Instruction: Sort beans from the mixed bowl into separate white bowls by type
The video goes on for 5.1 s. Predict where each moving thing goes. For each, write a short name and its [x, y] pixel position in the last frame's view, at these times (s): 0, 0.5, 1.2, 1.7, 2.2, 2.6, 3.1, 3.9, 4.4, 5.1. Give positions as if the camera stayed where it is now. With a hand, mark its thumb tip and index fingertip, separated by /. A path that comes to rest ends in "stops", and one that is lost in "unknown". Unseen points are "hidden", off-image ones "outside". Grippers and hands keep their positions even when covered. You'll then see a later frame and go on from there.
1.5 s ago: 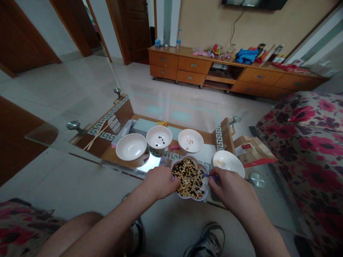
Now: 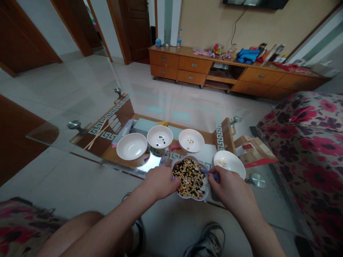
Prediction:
purple tweezers: [210, 173] [212, 173] [239, 170] [239, 166] [208, 176] stops
right hand: [211, 174]/[211, 176] [213, 173]/[212, 175] [240, 172]/[239, 174] [238, 166]/[237, 167] [205, 176]/[203, 178] [210, 178]/[206, 179] [211, 179]/[207, 180] [211, 174]/[208, 176] stops

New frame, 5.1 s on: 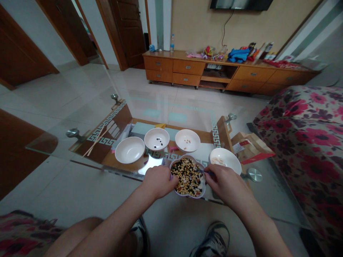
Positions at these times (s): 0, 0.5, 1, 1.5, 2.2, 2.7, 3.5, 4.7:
purple tweezers: [206, 172] [206, 171] [232, 163] [236, 163] [201, 180] [200, 180] [201, 179] [207, 169]
right hand: [207, 173]/[204, 175] [206, 172]/[202, 175] [233, 166]/[233, 166] [235, 165]/[236, 165] [202, 181]/[198, 183] [203, 181]/[200, 183] [203, 180]/[199, 183] [205, 169]/[204, 171]

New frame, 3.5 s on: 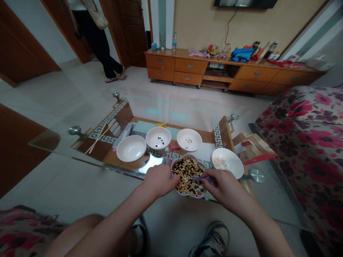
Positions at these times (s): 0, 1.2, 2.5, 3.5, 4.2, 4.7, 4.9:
purple tweezers: [202, 178] [209, 169] [209, 178] [209, 174] [209, 153] [208, 177] [207, 180]
right hand: [205, 179]/[200, 182] [207, 169]/[206, 171] [210, 178]/[207, 181] [207, 174]/[206, 177] [209, 153]/[208, 153] [208, 176]/[205, 180] [208, 180]/[205, 184]

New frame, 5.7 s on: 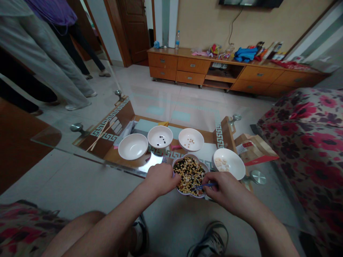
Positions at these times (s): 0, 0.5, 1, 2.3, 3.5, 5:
purple tweezers: [204, 186] [203, 186] [202, 171] [164, 149] [209, 175] [203, 184]
white bowl with black beans: [160, 137] [160, 137] [160, 137] [163, 139] [166, 143] [166, 143]
left hand: [177, 173]/[169, 178] [177, 173]/[169, 178] [177, 173]/[170, 177] [178, 174]/[176, 170] [176, 173]/[169, 177] [174, 166]/[168, 174]
right hand: [207, 188]/[203, 191] [206, 187]/[202, 191] [202, 172]/[198, 174] [166, 149]/[165, 150] [209, 176]/[207, 178] [203, 185]/[200, 188]

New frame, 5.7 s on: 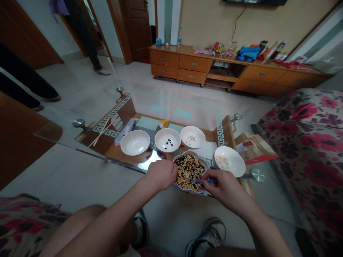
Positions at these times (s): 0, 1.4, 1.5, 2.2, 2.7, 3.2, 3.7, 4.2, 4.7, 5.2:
purple tweezers: [204, 181] [186, 147] [189, 147] [203, 166] [201, 165] [196, 164] [196, 164] [197, 163] [190, 154] [183, 149]
left hand: [176, 163]/[169, 171] [176, 163]/[171, 171] [176, 163]/[171, 172] [176, 164]/[169, 173] [177, 171]/[169, 174] stops
right hand: [203, 181]/[201, 185] [186, 147]/[183, 147] [189, 147]/[187, 147] [202, 167]/[199, 168] [202, 166]/[197, 164] [197, 165]/[194, 164] [196, 165]/[192, 164] [198, 164]/[194, 163] [190, 156]/[186, 153] [185, 152]/[181, 148]

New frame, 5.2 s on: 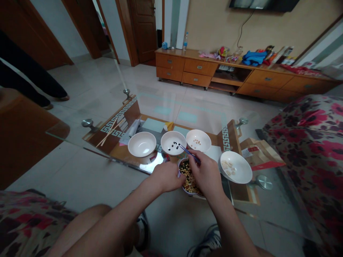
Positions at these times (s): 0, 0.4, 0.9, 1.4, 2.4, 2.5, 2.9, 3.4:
purple tweezers: [189, 153] [191, 152] [188, 152] [187, 150] [189, 150] [189, 150] [189, 150] [201, 153]
left hand: [183, 175]/[176, 176] [183, 175]/[176, 176] [183, 175]/[175, 177] [183, 175]/[176, 177] [181, 161]/[171, 164] [179, 157]/[170, 158] [178, 157]/[179, 144] [178, 159]/[176, 156]
right hand: [191, 156]/[187, 152] [193, 155]/[189, 151] [191, 156]/[187, 151] [191, 153]/[187, 149] [192, 152]/[189, 150] [192, 153]/[188, 151] [192, 152]/[188, 150] [203, 154]/[201, 153]

